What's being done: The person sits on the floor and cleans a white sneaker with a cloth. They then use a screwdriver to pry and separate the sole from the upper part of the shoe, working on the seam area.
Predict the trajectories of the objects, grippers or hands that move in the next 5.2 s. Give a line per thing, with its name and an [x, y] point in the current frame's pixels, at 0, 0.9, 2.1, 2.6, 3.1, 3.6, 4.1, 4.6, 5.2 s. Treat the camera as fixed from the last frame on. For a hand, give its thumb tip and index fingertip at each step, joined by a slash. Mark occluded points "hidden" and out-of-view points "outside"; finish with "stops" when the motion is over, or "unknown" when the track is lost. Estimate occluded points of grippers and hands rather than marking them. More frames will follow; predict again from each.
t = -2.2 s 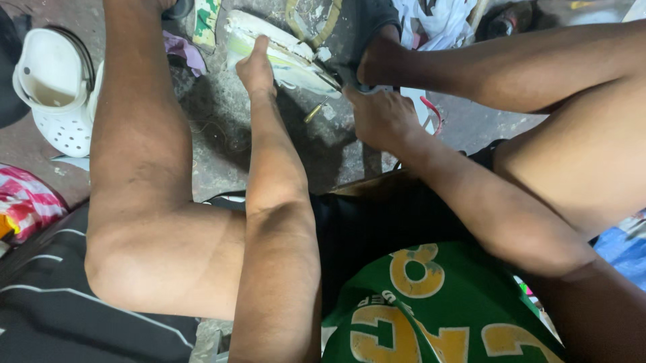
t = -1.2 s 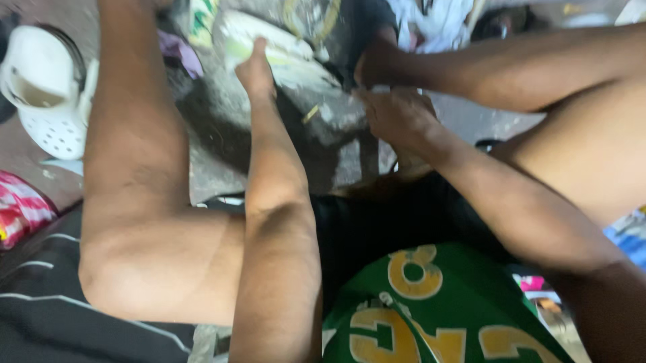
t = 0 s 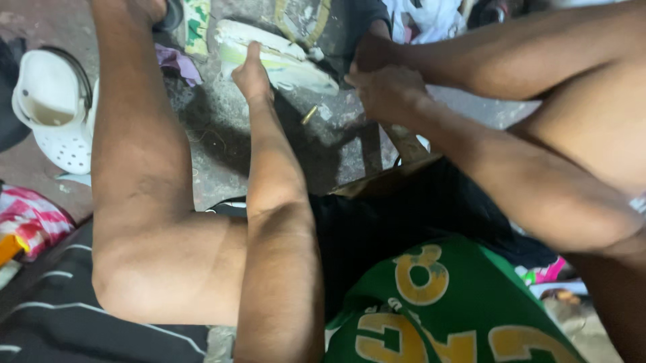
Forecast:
white and lime sneaker: [275, 58] [279, 60] [284, 60] [284, 55] [285, 58] [294, 62] [278, 89] [275, 81] [283, 68]
screwdriver: hidden [335, 91] [338, 70] [341, 89] [330, 69] [339, 66] [320, 75] [321, 67] [325, 59]
left hand: [255, 40]/[262, 47] [260, 48]/[262, 51] [264, 45]/[271, 59] [262, 44]/[269, 56] [269, 38]/[272, 55] [275, 48]/[275, 57] [267, 89]/[266, 114] [292, 73]/[277, 80] [307, 62]/[272, 92]
right hand: [361, 92]/[347, 74] [368, 128]/[347, 95] [361, 103]/[346, 74] [368, 152]/[353, 98] [355, 119]/[335, 74] [371, 87]/[342, 60] [347, 110]/[327, 79] [344, 82]/[321, 62] [343, 67]/[325, 52]

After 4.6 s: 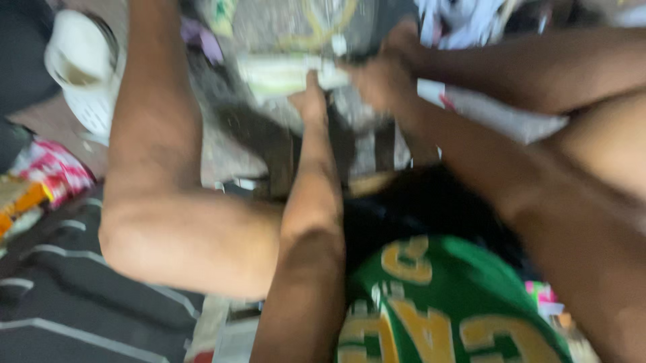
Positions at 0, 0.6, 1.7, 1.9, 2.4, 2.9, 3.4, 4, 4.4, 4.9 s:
white and lime sneaker: [295, 76] [303, 64] [305, 63] [305, 61] [302, 65] [303, 65] [300, 62] [294, 62] [295, 63] [298, 66]
screwdriver: [339, 65] [344, 58] [367, 79] [370, 73] [367, 77] [365, 70] [366, 73] [357, 62] [351, 52] [357, 59]
left hand: [311, 69]/[297, 76] [326, 59]/[291, 86] [326, 54]/[295, 78] [325, 54]/[292, 83] [324, 61]/[293, 85] [324, 57]/[314, 66] [321, 57]/[289, 80] [318, 53]/[313, 57] [316, 61]/[308, 63] [318, 66]/[295, 78]
right hand: [360, 81]/[340, 60] [361, 67]/[345, 51] [400, 98]/[377, 82] [399, 95]/[379, 75] [392, 97]/[376, 80] [387, 98]/[371, 77] [394, 98]/[373, 74] [379, 91]/[362, 67] [383, 62]/[358, 48] [382, 74]/[361, 63]

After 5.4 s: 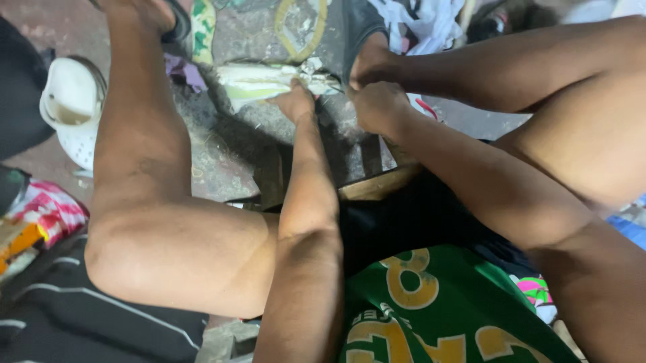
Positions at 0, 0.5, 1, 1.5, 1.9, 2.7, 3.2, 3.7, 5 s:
screwdriver: [340, 91] [349, 86] [346, 87] [344, 82] [342, 80] [341, 72] [339, 75] [336, 75] [325, 65]
left hand: [295, 80]/[266, 101] [300, 78]/[273, 99] [297, 76]/[270, 91] [298, 70]/[280, 88] [297, 76]/[287, 78] [303, 74]/[298, 79] [306, 85]/[303, 83] [291, 88]/[275, 82] [292, 83]/[290, 82]
right hand: [365, 110]/[358, 97] [382, 114]/[366, 96] [369, 109]/[369, 107] [366, 103]/[358, 89] [358, 96]/[358, 93] [357, 92]/[349, 75] [362, 93]/[345, 75] [362, 97]/[344, 79] [358, 69]/[342, 54]

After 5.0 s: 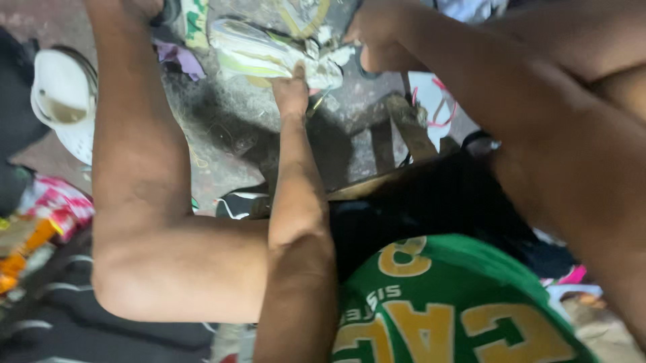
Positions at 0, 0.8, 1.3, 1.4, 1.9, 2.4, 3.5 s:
white and lime sneaker: [277, 55] [280, 51] [282, 59] [283, 58] [275, 57] [267, 59] [297, 121]
screwdriver: [337, 44] [347, 70] [340, 75] [335, 71] [325, 59] [315, 67] hidden
left hand: [301, 62]/[299, 61] [305, 55]/[297, 53] [302, 64]/[274, 64] [304, 62]/[279, 69] [299, 63]/[286, 59] [293, 64]/[280, 59] [324, 147]/[288, 127]
right hand: [375, 49]/[357, 30] [354, 89]/[345, 65] [367, 88]/[349, 73] [361, 98]/[344, 82] [348, 66]/[331, 54] [344, 92]/[328, 68] [291, 77]/[299, 10]

